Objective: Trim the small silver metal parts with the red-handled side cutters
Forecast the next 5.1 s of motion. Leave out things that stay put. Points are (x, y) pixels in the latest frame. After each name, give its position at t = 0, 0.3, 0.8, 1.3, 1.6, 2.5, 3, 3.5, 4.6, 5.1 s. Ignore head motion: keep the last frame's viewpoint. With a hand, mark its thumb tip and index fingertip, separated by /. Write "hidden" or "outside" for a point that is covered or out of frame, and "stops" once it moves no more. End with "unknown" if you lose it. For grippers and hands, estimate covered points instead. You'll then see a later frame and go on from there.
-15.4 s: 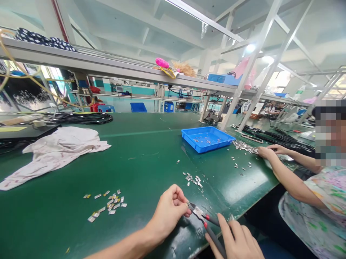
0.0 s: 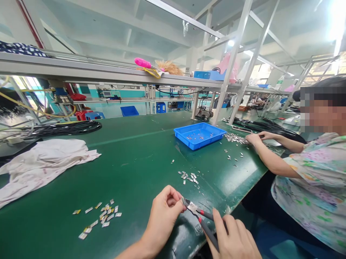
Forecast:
right hand: (212, 230)/(215, 211) (212, 228)/(214, 212) (212, 229)/(214, 212) (207, 230)/(210, 218) (212, 228)/(214, 210) (214, 228)/(215, 211) (210, 228)/(213, 210) (204, 230)/(208, 238) unknown

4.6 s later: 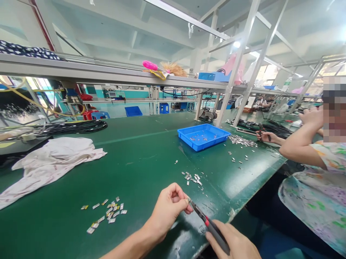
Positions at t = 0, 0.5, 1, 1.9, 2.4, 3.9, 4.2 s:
red-handled side cutters: hidden hidden (211, 214) (200, 196) (202, 210) (202, 212) (203, 213)
small silver metal part: (189, 201) (189, 200) (190, 199) (185, 194) (183, 194) (184, 197) (185, 197)
left hand: (191, 203)/(183, 200) (190, 203)/(183, 201) (192, 199)/(184, 198) (187, 193)/(181, 194) (184, 196)/(180, 194) (183, 202)/(181, 199) (185, 201)/(181, 197)

